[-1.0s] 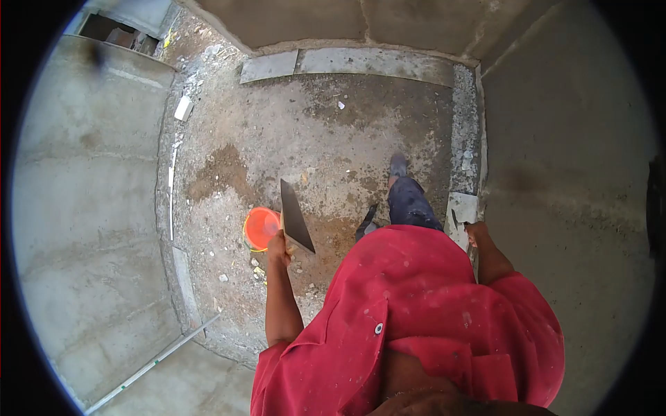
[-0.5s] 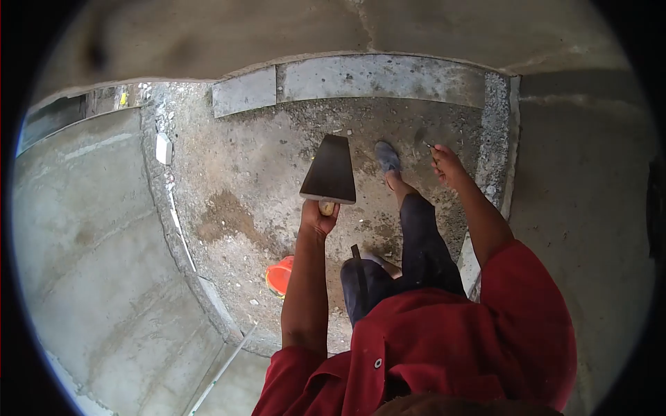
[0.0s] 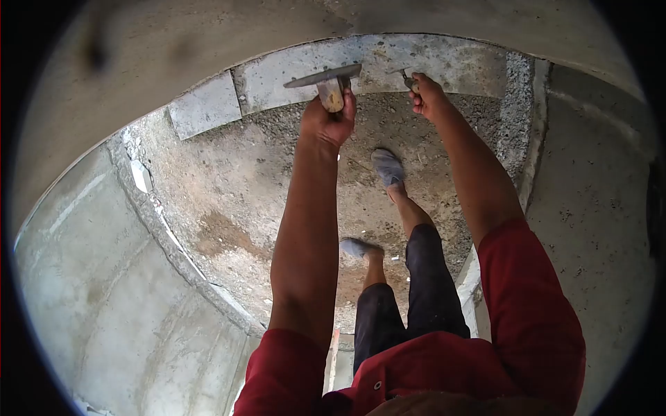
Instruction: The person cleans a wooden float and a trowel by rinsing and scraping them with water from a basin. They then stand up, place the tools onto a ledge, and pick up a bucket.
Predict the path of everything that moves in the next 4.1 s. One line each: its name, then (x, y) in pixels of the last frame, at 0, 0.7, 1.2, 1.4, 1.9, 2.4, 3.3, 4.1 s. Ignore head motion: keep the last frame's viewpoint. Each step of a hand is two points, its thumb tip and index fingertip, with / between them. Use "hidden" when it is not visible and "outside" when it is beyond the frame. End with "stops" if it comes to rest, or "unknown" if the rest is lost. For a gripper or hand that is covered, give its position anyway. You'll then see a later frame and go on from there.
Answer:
wooden float: (326, 81) (333, 38) stops
small metal trowel: (407, 80) (400, 54) (398, 58) (398, 58) (398, 58) hidden hidden hidden
orange bucket with yellow handle: (293, 288) (293, 288) (293, 288) (293, 288) (293, 288) (293, 288) (299, 291) (253, 374)
left hand: (327, 89)/(338, 82) (306, 55)/(330, 56) (360, 303)/(351, 307) (384, 340)/(400, 343) (390, 368)/(399, 362) (426, 366)/(432, 359) (371, 383)/(384, 382) (275, 397)/(277, 385)
right hand: (416, 75)/(410, 82) (408, 44)/(403, 55) (419, 205)/(426, 199) (413, 259)/(424, 242) (356, 298)/(360, 285) (290, 323)/(290, 317) (289, 295)/(286, 286) (227, 389)/(230, 385)

